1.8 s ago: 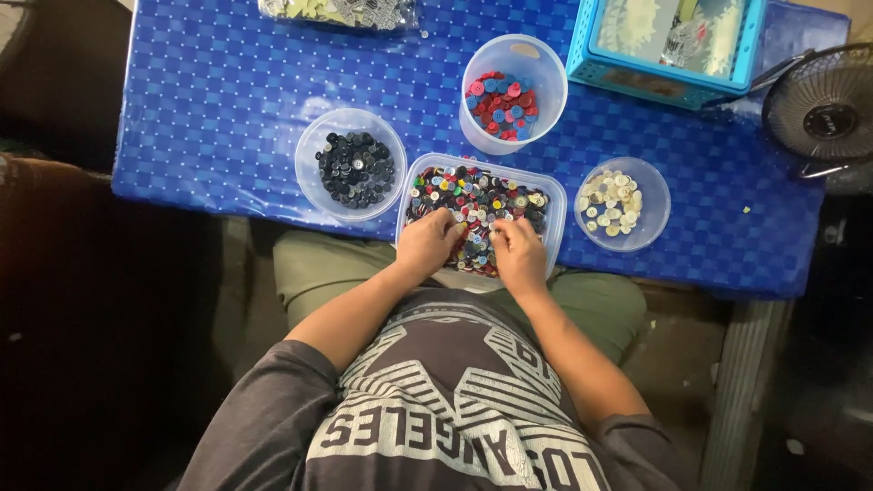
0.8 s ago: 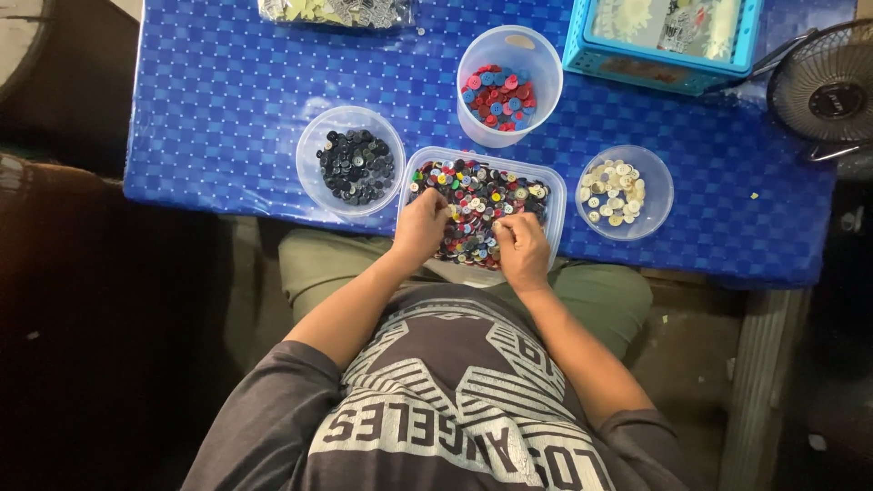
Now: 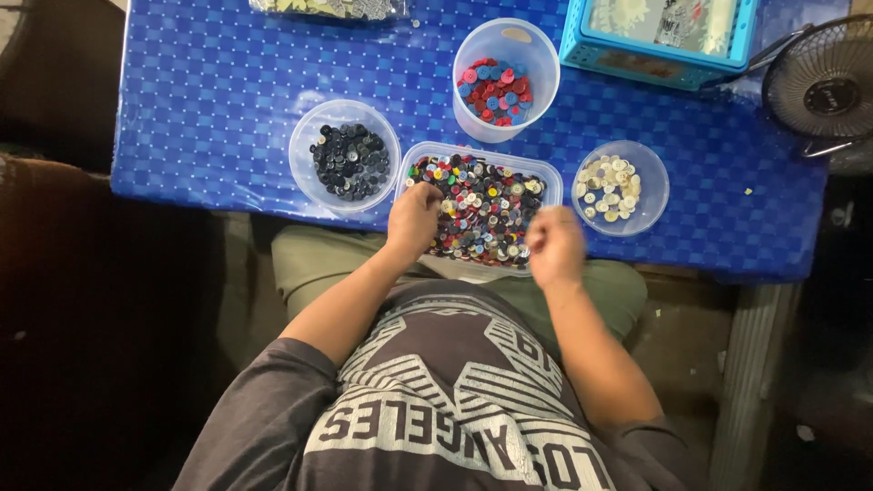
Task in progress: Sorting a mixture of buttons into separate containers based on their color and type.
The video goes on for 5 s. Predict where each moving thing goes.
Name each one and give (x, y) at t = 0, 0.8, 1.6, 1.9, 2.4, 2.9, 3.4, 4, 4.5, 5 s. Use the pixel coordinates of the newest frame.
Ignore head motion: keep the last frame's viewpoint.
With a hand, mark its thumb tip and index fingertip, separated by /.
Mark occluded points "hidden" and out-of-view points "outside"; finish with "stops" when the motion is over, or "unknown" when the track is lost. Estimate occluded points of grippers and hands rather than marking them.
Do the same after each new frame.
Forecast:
dark blue-grey button: hidden hidden hidden hidden (444, 207) (447, 210) (424, 195) hidden hidden hidden
left hand: (437, 203)/(440, 197) (473, 233)/(474, 226) (445, 193)/(445, 189) (440, 188)/(437, 189) (443, 188)/(450, 198) (432, 183)/(465, 193) (411, 177)/(434, 173) (449, 205)/(446, 193) (467, 206)/(465, 188) (463, 194)/(462, 190)
right hand: (540, 217)/(543, 220) (473, 235)/(474, 227) (532, 217)/(536, 201) (515, 224)/(517, 208) (506, 224)/(510, 212) (504, 224)/(506, 212) (503, 226)/(506, 213) (515, 212)/(521, 193) (507, 204)/(511, 197) (508, 218)/(512, 212)

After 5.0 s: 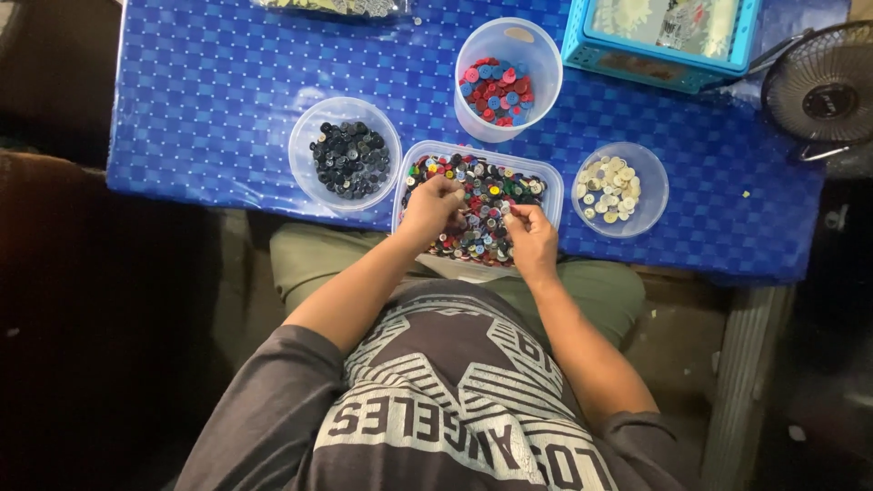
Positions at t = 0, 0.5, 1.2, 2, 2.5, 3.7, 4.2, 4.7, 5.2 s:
pale translucent button: (460, 194) (448, 205) (519, 206) (599, 206) hidden hidden hidden hidden hidden
left hand: (463, 194)/(461, 189) (422, 173)/(458, 187) (485, 178)/(486, 181) (436, 199)/(437, 187) (455, 230)/(440, 211) (450, 226)/(444, 204) (448, 225)/(444, 203) (451, 223)/(446, 206) (475, 241)/(477, 224)
right hand: (508, 218)/(511, 212) (511, 218)/(510, 210) (494, 224)/(489, 219) (595, 210)/(612, 199) (511, 229)/(531, 215) (517, 210)/(517, 192) (520, 208)/(519, 204) (512, 216)/(513, 208) (482, 231)/(482, 222)

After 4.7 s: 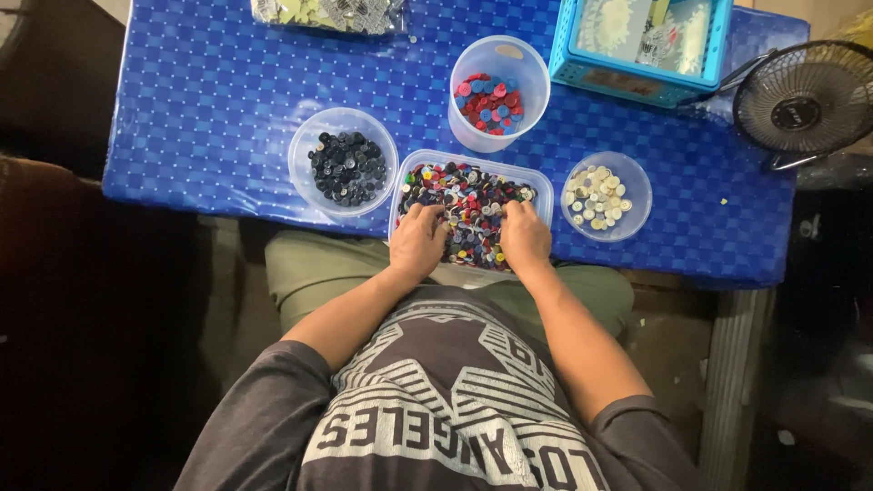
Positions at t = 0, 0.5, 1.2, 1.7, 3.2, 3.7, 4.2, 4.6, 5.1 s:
pink button: hidden (474, 228) (521, 58) (499, 77) stops
left hand: (447, 228)/(442, 211) (471, 244)/(472, 227) (477, 165)/(476, 156) (474, 213)/(474, 209) (433, 186)/(475, 204) (439, 189)/(481, 212) (436, 187)/(477, 210) (439, 190)/(481, 214) (430, 187)/(470, 206)
right hand: (505, 221)/(506, 214) (478, 234)/(478, 226) (502, 230)/(502, 226) (495, 233)/(495, 227) (472, 226)/(473, 216) (470, 219)/(474, 217) (507, 198)/(502, 207) (476, 216)/(481, 219) (475, 229)/(472, 221)

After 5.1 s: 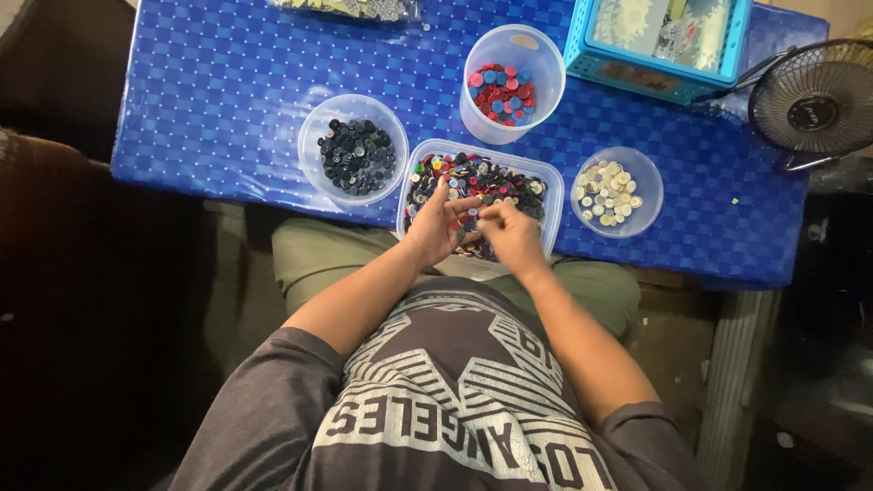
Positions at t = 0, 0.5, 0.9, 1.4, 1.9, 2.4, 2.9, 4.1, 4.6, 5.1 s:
left hand: (438, 180)/(477, 201) (439, 184)/(475, 202) (436, 180)/(478, 201) (435, 180)/(477, 200) (437, 180)/(477, 200) (436, 181)/(476, 197) (432, 183)/(473, 199) (429, 178)/(477, 196) (442, 177)/(465, 187) (456, 190)/(472, 187)
right hand: (482, 224)/(479, 216) (465, 229)/(470, 224) (489, 214)/(486, 220) (526, 195)/(501, 198) (514, 205)/(509, 199) (555, 185)/(521, 187) (467, 163)/(468, 127) (494, 220)/(496, 224) (528, 209)/(532, 206) (502, 222)/(503, 208)

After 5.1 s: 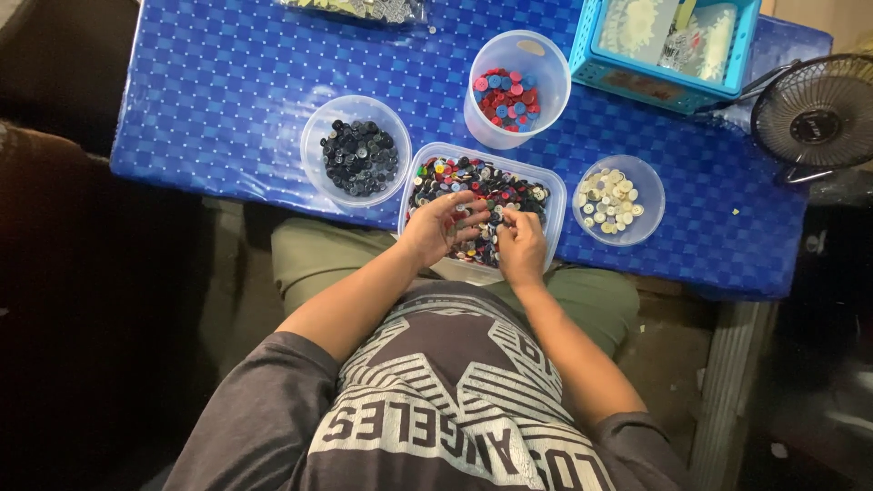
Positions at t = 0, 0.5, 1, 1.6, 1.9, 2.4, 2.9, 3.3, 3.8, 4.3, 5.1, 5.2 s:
small bunch of black buttons: hidden hidden (517, 231) (516, 223) (519, 221) (512, 231) (508, 230) (499, 241) (503, 232) hidden hidden hidden
left hand: (457, 196)/(473, 193) (460, 197)/(467, 192) (462, 199)/(469, 195) (462, 194)/(472, 196) (463, 196)/(472, 198) (478, 216)/(477, 202) (478, 221)/(483, 202) (494, 233)/(491, 234) (458, 203)/(455, 201) (454, 218)/(454, 214) (452, 213)/(457, 204) (449, 210)/(450, 201)
right hand: (502, 228)/(504, 214) (493, 231)/(492, 222) (520, 224)/(515, 218) (571, 212)/(507, 203) (579, 211)/(510, 200) (519, 225)/(507, 216) (563, 213)/(503, 207) (536, 213)/(474, 213) (528, 209)/(493, 215) (489, 157)/(481, 145) (520, 220)/(536, 204) (521, 217)/(535, 202)

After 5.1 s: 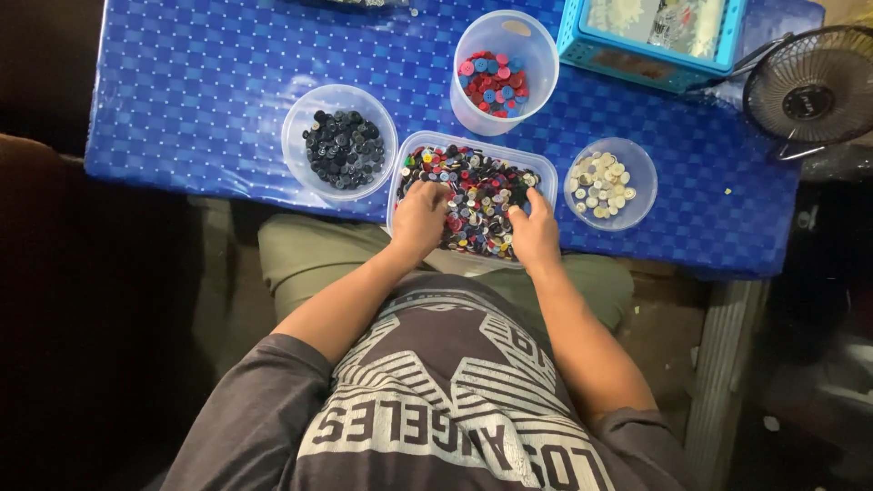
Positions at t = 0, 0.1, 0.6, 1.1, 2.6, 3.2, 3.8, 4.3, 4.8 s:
small bunch of red and dark buttons: hidden hidden (482, 199) (497, 209) (507, 206) hidden hidden hidden hidden
handful of mixed-color buttons: hidden hidden hidden hidden hidden hidden (470, 185) (460, 203) (458, 202)
left hand: (443, 204)/(448, 195) (439, 202)/(440, 192) (438, 208)/(435, 193) (449, 211)/(448, 195) (450, 182)/(453, 182) (474, 191)/(473, 164) (479, 195)/(474, 187) (438, 171)/(472, 183) (425, 166)/(473, 181)
right hand: (512, 209)/(529, 192) (513, 205)/(528, 190) (481, 215)/(479, 189) (529, 192)/(496, 188) (506, 212)/(509, 186) (488, 222)/(497, 205) stops

